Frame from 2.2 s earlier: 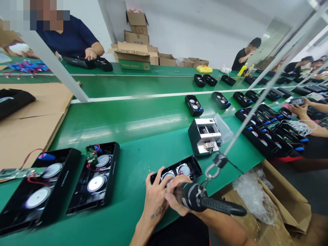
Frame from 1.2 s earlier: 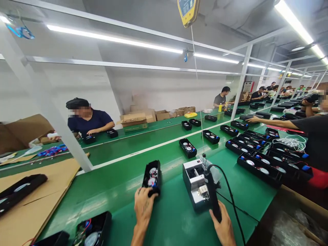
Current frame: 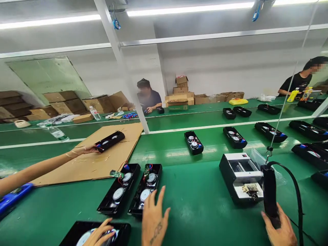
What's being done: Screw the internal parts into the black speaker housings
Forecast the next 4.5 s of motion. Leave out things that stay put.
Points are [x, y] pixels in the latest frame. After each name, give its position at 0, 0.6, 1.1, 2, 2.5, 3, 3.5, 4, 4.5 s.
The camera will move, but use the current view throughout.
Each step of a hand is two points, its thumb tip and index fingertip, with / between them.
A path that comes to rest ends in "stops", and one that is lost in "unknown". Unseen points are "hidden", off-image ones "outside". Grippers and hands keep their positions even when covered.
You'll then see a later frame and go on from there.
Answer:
black electric screwdriver: hidden [259, 182] [259, 182] [259, 182] [259, 182] [259, 182] [259, 182] [268, 178] [299, 193]
black speaker housing: [147, 189] [192, 210] [196, 223] [204, 222] [203, 222] [204, 211] [203, 210] [204, 220] [206, 209]
left hand: [162, 206]/[164, 189] outside [184, 223]/[184, 219] [190, 244]/[195, 237] outside/[199, 238] [194, 235]/[195, 231] [195, 228]/[192, 224] [199, 239]/[195, 240] [198, 220]/[196, 225]

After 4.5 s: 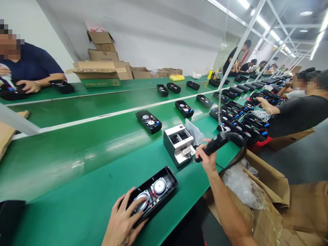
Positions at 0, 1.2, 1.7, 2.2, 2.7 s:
black electric screwdriver: [211, 147] [181, 176] [178, 184] [208, 147] [191, 153]
right hand: [195, 148]/[199, 142] [159, 187]/[167, 171] [155, 191]/[162, 184] [185, 150]/[193, 143] [176, 161]/[182, 152]

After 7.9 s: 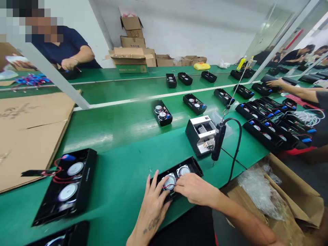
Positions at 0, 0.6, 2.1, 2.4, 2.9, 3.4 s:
black electric screwdriver: [218, 142] [218, 142] [218, 142] [218, 142] [230, 143] [219, 136]
black speaker housing: [177, 178] [177, 178] [177, 169] [178, 178] stops
left hand: [167, 194]/[171, 190] [169, 198]/[173, 192] [171, 188]/[168, 187] [169, 192]/[171, 192] [173, 193]/[172, 190] [174, 193]/[173, 191]
right hand: [181, 191]/[178, 193] [184, 192]/[178, 195] [175, 184]/[168, 180] [214, 149]/[222, 139] [217, 143]/[220, 139] [207, 143]/[212, 137]

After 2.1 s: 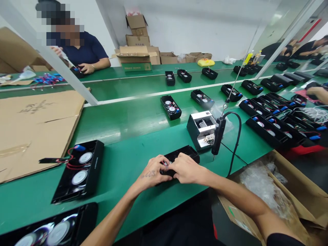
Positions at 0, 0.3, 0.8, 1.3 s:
black electric screwdriver: [218, 136] [218, 136] [229, 137] [218, 130]
black speaker housing: [177, 162] [178, 170] stops
right hand: [175, 175]/[168, 172] [213, 143]/[221, 134] [216, 137]/[219, 133] [206, 136]/[211, 131]

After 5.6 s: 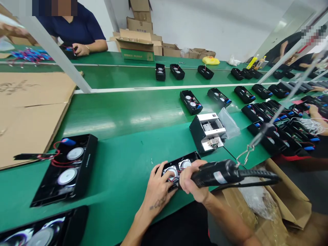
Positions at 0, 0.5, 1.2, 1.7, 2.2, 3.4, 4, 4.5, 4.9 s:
black electric screwdriver: hidden [207, 170] [278, 141] [252, 125] [237, 140] [202, 176] [194, 193] [245, 161] [230, 141]
black speaker housing: [178, 170] [179, 172] [184, 173] [190, 172] [191, 171] [183, 171] [181, 174] [181, 185] [184, 148]
left hand: [176, 185]/[176, 184] [176, 185]/[176, 184] [175, 183]/[172, 186] [171, 180]/[172, 183] [172, 180]/[171, 183] [174, 184]/[177, 180] [173, 184]/[178, 178] [151, 189]/[164, 182] unknown

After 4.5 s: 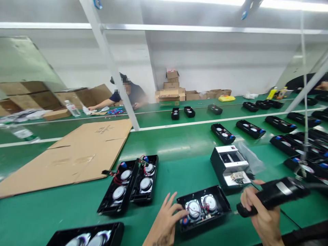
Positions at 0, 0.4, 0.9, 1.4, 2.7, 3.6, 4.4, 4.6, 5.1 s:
black electric screwdriver: [271, 195] [250, 172] [250, 172] [250, 172] [250, 172] [250, 172] [250, 172] [250, 172] [249, 167]
black speaker housing: [202, 207] [204, 174] [207, 139] stops
black speaker housing: [146, 179] [146, 179] [146, 179] [148, 177] [199, 203] [199, 202] [198, 192] [199, 191] [200, 202]
right hand: [245, 189]/[250, 182] [246, 197]/[256, 189] [241, 201]/[246, 192] [217, 214]/[220, 202] [199, 196]/[195, 193] [203, 228]/[196, 224] [194, 206]/[188, 199] [195, 209]/[190, 203] [243, 174]/[249, 169]

